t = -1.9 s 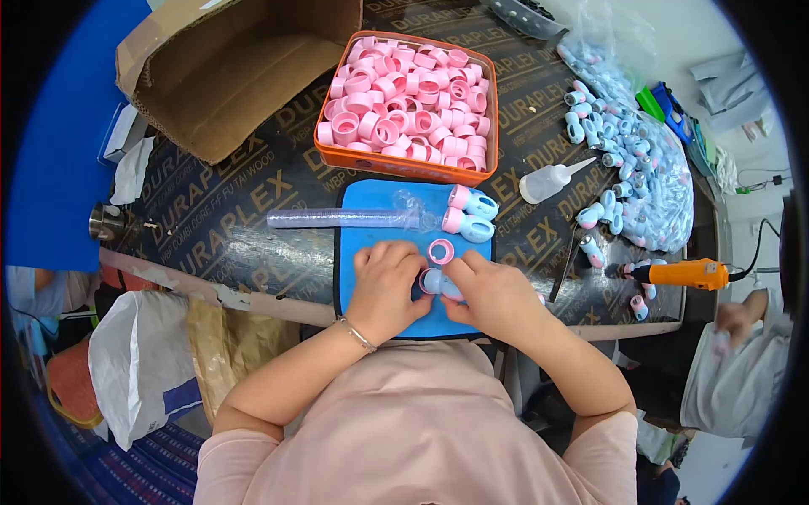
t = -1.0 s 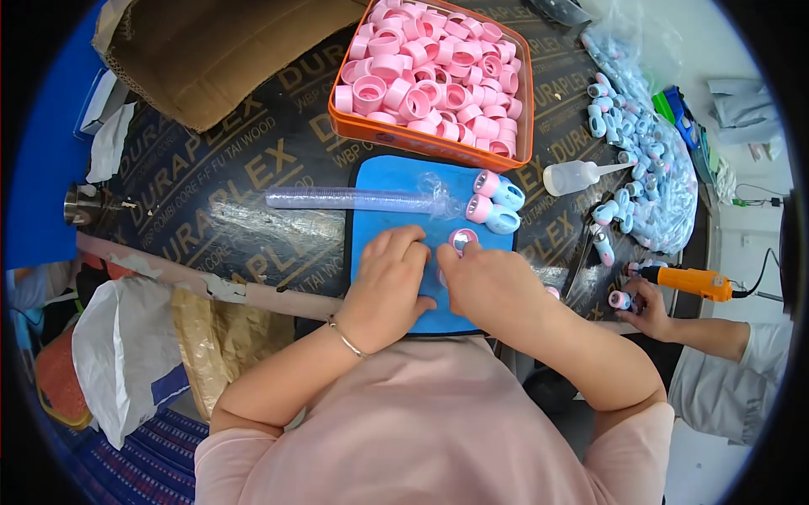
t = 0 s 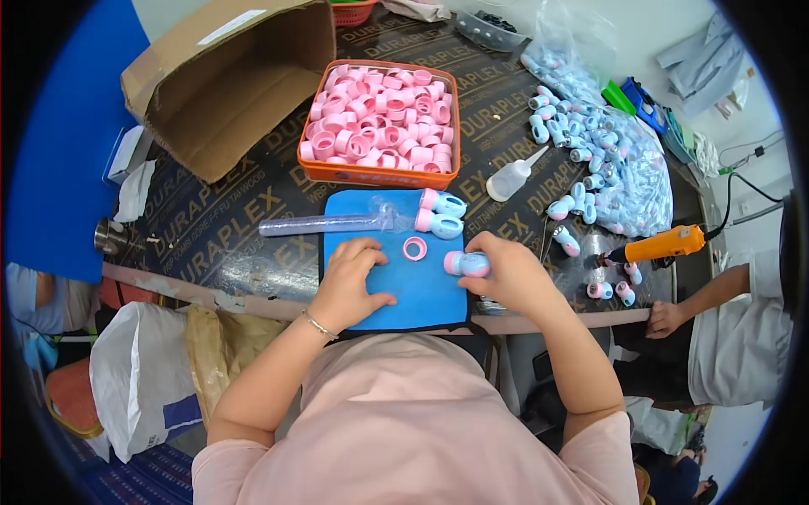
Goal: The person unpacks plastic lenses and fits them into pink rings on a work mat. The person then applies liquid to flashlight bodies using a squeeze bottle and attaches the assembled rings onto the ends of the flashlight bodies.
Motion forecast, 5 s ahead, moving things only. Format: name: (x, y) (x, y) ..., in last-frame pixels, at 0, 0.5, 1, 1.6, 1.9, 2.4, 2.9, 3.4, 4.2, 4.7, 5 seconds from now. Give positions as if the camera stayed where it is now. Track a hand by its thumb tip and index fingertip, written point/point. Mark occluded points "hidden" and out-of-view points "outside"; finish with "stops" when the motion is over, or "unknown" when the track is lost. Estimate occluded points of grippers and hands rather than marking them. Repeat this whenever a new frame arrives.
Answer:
light blue flashlight body: (473, 264) (495, 237) stops
pink ring: (451, 263) (476, 233) stops
light blue flashlight body: (505, 288) (505, 288) (505, 288) (484, 288) (460, 301) (449, 306) (452, 307) (454, 309) (450, 309) stops
translucent squeeze bottle: (509, 181) (509, 181) (517, 184) (581, 286) (573, 278) (562, 277) (567, 278) (565, 282) (564, 284) (567, 285) (586, 264)
left hand: (389, 303)/(383, 264) (387, 305)/(384, 267) (453, 319)/(457, 287) (484, 292)/(489, 265) (456, 295)/(464, 267) (444, 298)/(453, 269) (446, 295)/(460, 266) (446, 298)/(458, 261) (443, 299)/(456, 261) stops
right hand: (466, 282)/(475, 253) (491, 247)/(505, 218) (503, 199)/(518, 173) (561, 306)/(582, 259) (572, 294)/(579, 256) (566, 292)/(562, 255) (570, 290)/(570, 257) (567, 293)/(567, 265) (568, 297)/(566, 265) (570, 295)/(568, 267) (560, 281)/(595, 237)

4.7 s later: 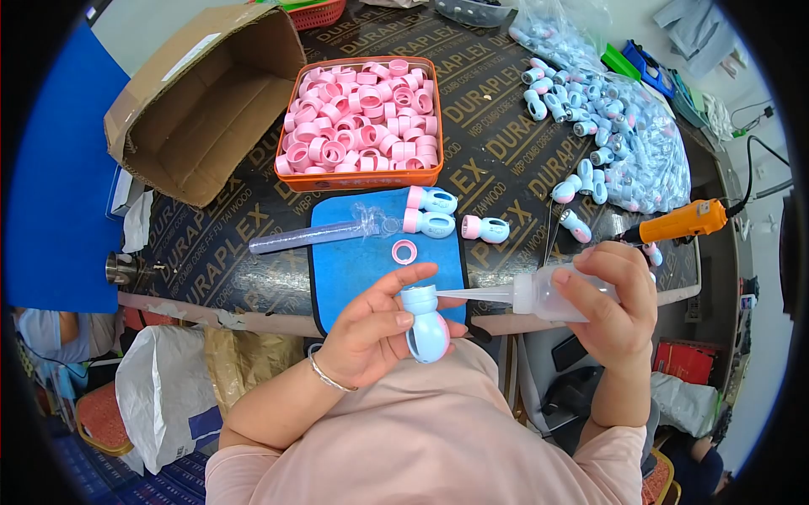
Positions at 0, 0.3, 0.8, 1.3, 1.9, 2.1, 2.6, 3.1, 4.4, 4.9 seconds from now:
light blue flashlight body: (425, 324) (423, 324) (414, 305) (421, 293) (453, 256) (436, 275) (417, 282) (406, 282) (409, 284) (447, 304)
pink ring: (404, 252) (404, 252) (404, 252) (404, 252) (407, 266) (410, 281) (407, 284) (404, 284) (402, 285) (429, 304)
translucent squeeze bottle: (559, 293) (584, 265) (515, 177) stops
left hand: (410, 314)/(435, 267) (408, 320)/(430, 263) (408, 319)/(403, 248) (416, 321)/(368, 239) (406, 283)/(400, 256) (410, 298)/(406, 269) (407, 297)/(403, 275) (404, 299)/(395, 273) (350, 299)/(341, 280) (416, 348)/(403, 286)
right hand: (565, 302)/(557, 273) (554, 285)/(592, 232) (498, 191)/(519, 165) (409, 328)/(428, 274) (446, 274)/(450, 242) (432, 288)/(433, 259) (421, 299)/(423, 269) (419, 297)/(416, 273) (414, 297)/(409, 269) (452, 284)/(415, 293)

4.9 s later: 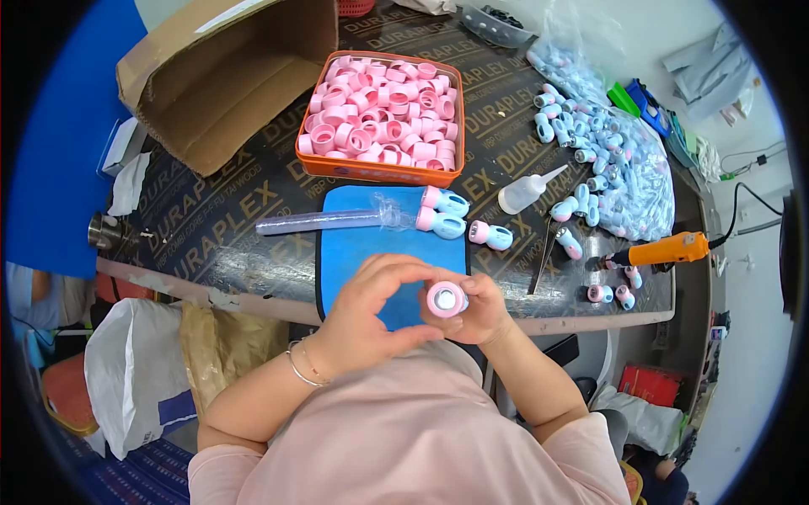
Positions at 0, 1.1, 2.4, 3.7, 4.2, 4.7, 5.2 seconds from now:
light blue flashlight body: (460, 300) (500, 267) (495, 255) stops
pink ring: (444, 299) (479, 260) (475, 249) stops
pink ring: hidden hidden hidden hidden hidden (381, 265) (418, 249)
pink ring: hidden hidden hidden hidden hidden (369, 284) (392, 261)
left hand: (438, 339)/(435, 276) (403, 291)/(400, 285) (404, 152)/(407, 97) (397, 116)/(421, 94) (420, 302)/(447, 260) (380, 303)/(385, 258) (408, 276)/(403, 248)
right hand: (470, 281)/(433, 287) (497, 277)/(506, 255) (504, 295)/(517, 310) (502, 290)/(514, 303) (443, 300)/(458, 278) (434, 293)/(435, 275) (446, 287)/(448, 268)

